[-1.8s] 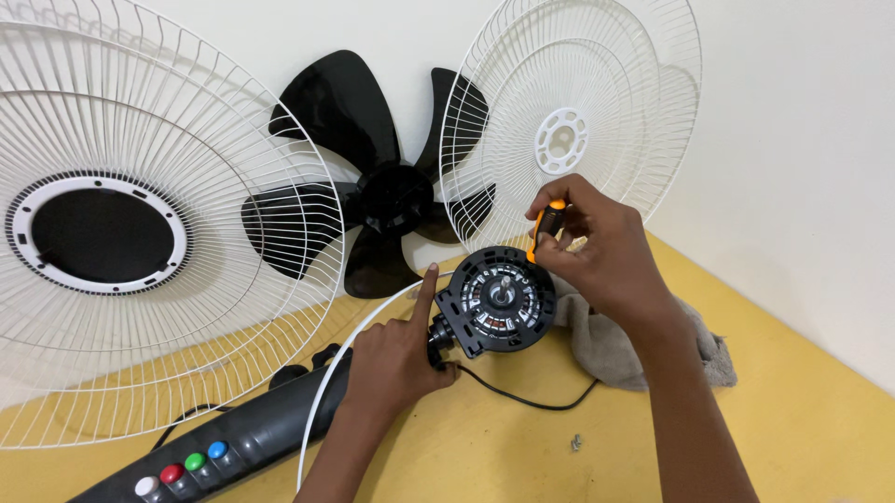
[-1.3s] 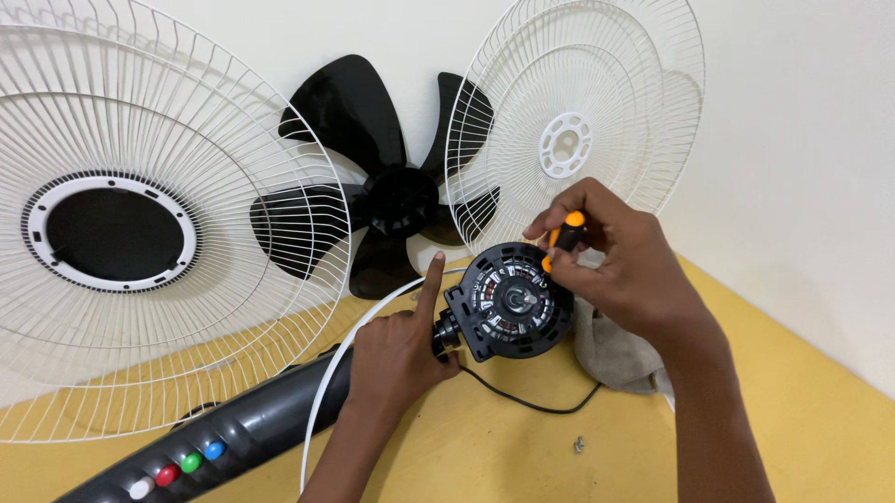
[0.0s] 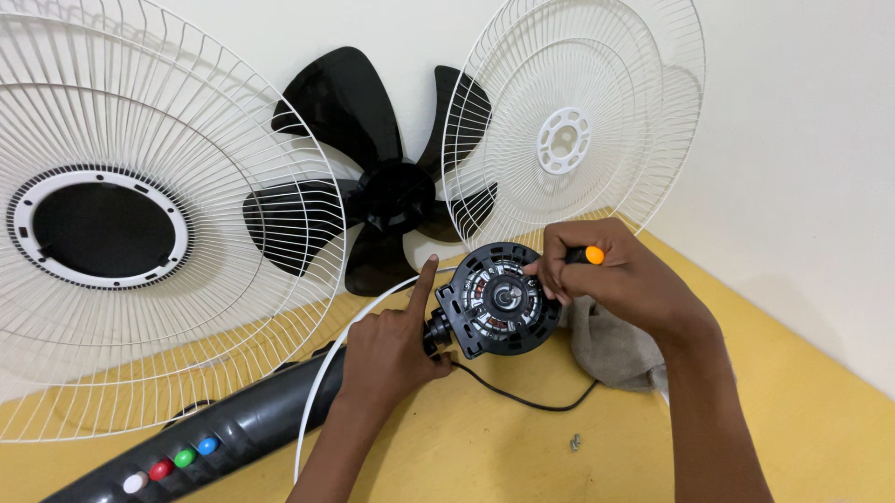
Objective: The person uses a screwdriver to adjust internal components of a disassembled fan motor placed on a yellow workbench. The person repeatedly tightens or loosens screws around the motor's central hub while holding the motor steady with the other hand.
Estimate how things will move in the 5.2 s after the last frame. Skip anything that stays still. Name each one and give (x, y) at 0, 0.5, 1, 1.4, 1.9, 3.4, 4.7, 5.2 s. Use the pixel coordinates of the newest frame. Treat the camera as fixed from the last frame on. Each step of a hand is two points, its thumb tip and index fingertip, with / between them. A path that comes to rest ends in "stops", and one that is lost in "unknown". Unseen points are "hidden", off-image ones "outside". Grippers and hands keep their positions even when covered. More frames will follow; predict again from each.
black and orange screwdriver: (579, 257) (538, 256) (542, 256) (541, 253) (539, 256) (573, 279) (573, 292) (577, 289)
black fan motor with attached stand: (502, 298) (503, 303) (504, 301) (503, 303) (504, 303) (508, 311) (507, 318) (507, 321)
left hand: (447, 366)/(428, 257) (451, 368)/(434, 258) (450, 369)/(431, 258) (449, 368)/(432, 258) (450, 369)/(433, 259) (445, 357)/(425, 346) (444, 355)/(429, 319) (446, 353)/(434, 332)
right hand: (565, 278)/(574, 289) (534, 270)/(536, 236) (536, 260)/(522, 218) (528, 259)/(537, 228) (553, 261)/(534, 225) (543, 304)/(539, 273) (550, 339)/(539, 278) (550, 326)/(539, 284)

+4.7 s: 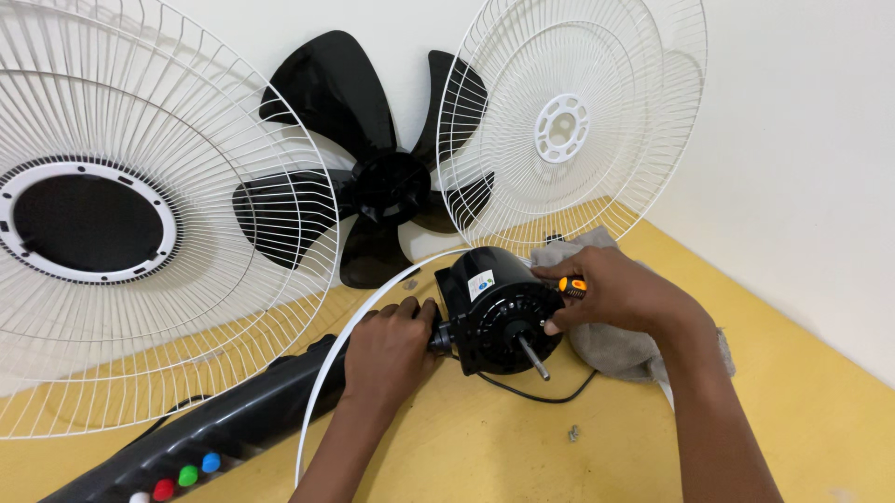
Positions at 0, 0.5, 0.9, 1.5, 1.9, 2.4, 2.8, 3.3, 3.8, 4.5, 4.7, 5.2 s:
black and orange screwdriver: (571, 285) (574, 281) (571, 263) (572, 258) (575, 254) (567, 222) (536, 230) (539, 228) (537, 227) (530, 227) (529, 231) (516, 227)
left hand: (440, 349)/(424, 313) (442, 347)/(430, 326) (444, 366)/(427, 348) (461, 373)/(419, 365) (464, 371)/(423, 359) (461, 374)/(427, 371) stops
right hand: (547, 332)/(536, 271) (547, 319)/(536, 277) (538, 289)/(532, 266) (531, 275)/(539, 269) (537, 276)/(545, 267) (571, 229)/(564, 182) (539, 234)/(528, 193) (538, 232)/(529, 192) (532, 237)/(526, 191) (525, 220)/(518, 177) (517, 232)/(521, 199) (509, 227)/(498, 177)

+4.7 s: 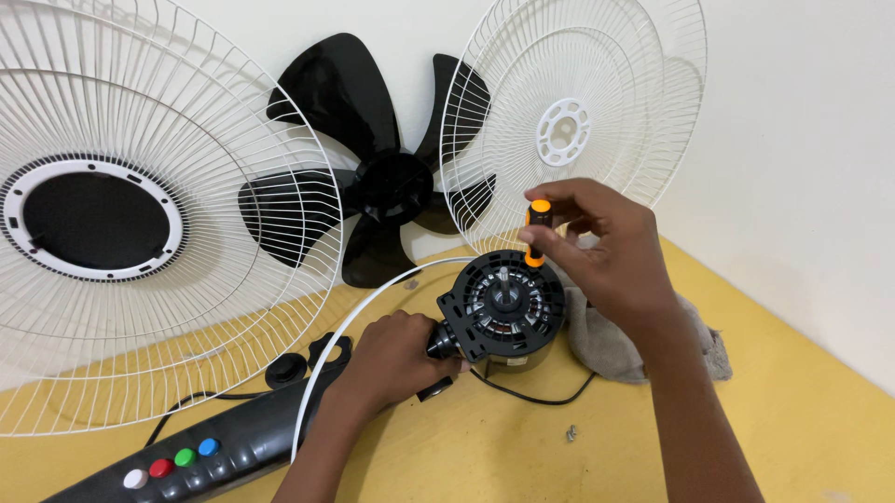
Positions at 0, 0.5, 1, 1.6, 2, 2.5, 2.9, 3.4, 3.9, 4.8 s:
black and orange screwdriver: (537, 233) (524, 230) (534, 226) (528, 229) (531, 233) (533, 237) (529, 237) (527, 230) (545, 220) (560, 226)
right hand: (525, 234)/(530, 202) (517, 229)/(507, 180) (505, 236)/(528, 184) (521, 236)/(514, 194) (530, 229)/(514, 190) (515, 244)/(522, 205) (510, 253)/(522, 211) (521, 237)/(509, 191) (548, 218)/(536, 177) (533, 284)/(544, 276)

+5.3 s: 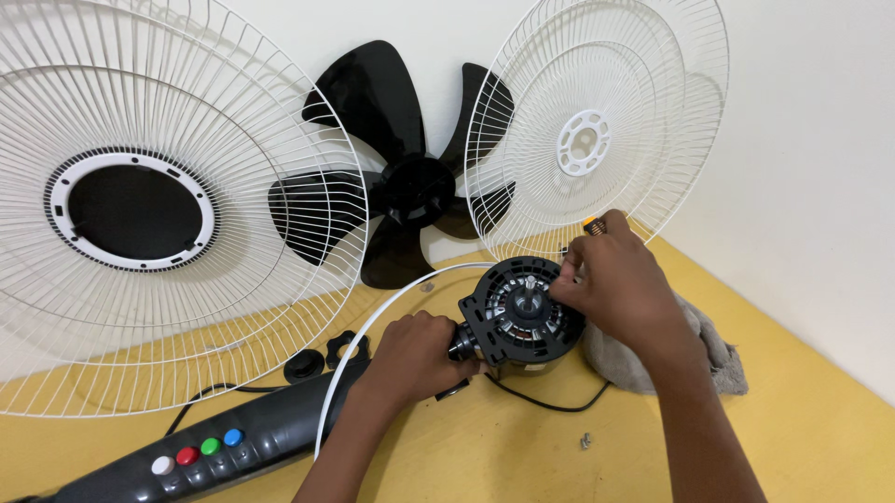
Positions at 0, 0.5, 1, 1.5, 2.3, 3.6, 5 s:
black and orange screwdriver: (593, 228) (600, 249) (581, 265) (571, 264) (518, 259) (534, 261) (502, 277)
black fan motor with attached stand: (526, 310) (524, 305) (529, 305) (523, 304) (516, 322) (509, 301) (501, 297)
left hand: (479, 373)/(444, 358) (480, 368)/(442, 359) (473, 354)/(442, 344) (473, 355)/(450, 304) (470, 351)/(456, 295) (480, 361)/(450, 298) (478, 350)/(449, 283)
right hand: (563, 291)/(576, 283) (574, 287)/(575, 286) (562, 326)/(567, 320) (553, 321)/(560, 316) (503, 319)/(514, 310) (524, 325)/(499, 307) (495, 312)/(482, 296)

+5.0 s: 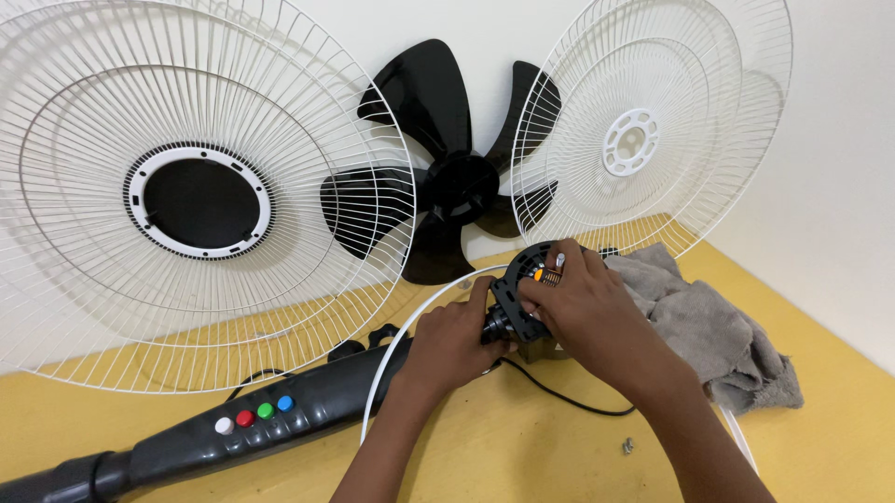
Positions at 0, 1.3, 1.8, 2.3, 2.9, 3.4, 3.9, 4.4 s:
black and orange screwdriver: (545, 277) (559, 264) (563, 259) (563, 261) (560, 261) (564, 248) stops
right hand: (537, 311)/(524, 295) (539, 300)/(536, 283) (545, 300)/(533, 283) (549, 299)/(530, 283) (541, 292)/(531, 278) (528, 293)/(532, 284) (529, 297)/(532, 280) (551, 302)/(531, 291)

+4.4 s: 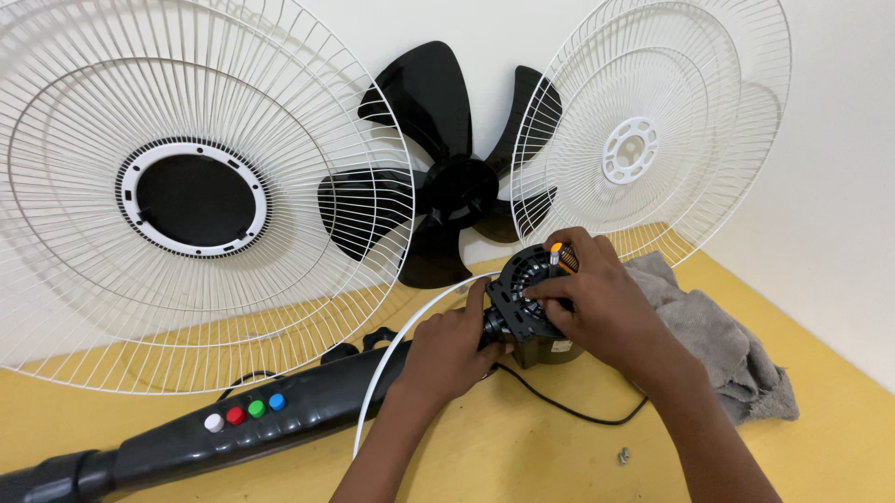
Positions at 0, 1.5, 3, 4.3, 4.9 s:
black and orange screwdriver: (562, 257) (630, 252) (568, 278) stops
black fan motor with attached stand: (538, 298) (578, 305) (566, 308) stops
left hand: (511, 350)/(480, 276) (508, 337)/(485, 317) (509, 343)/(491, 294) stops
right hand: (549, 306)/(530, 295) (583, 254)/(586, 259) (549, 292)/(544, 263) (549, 301)/(550, 250) (546, 295)/(548, 250)

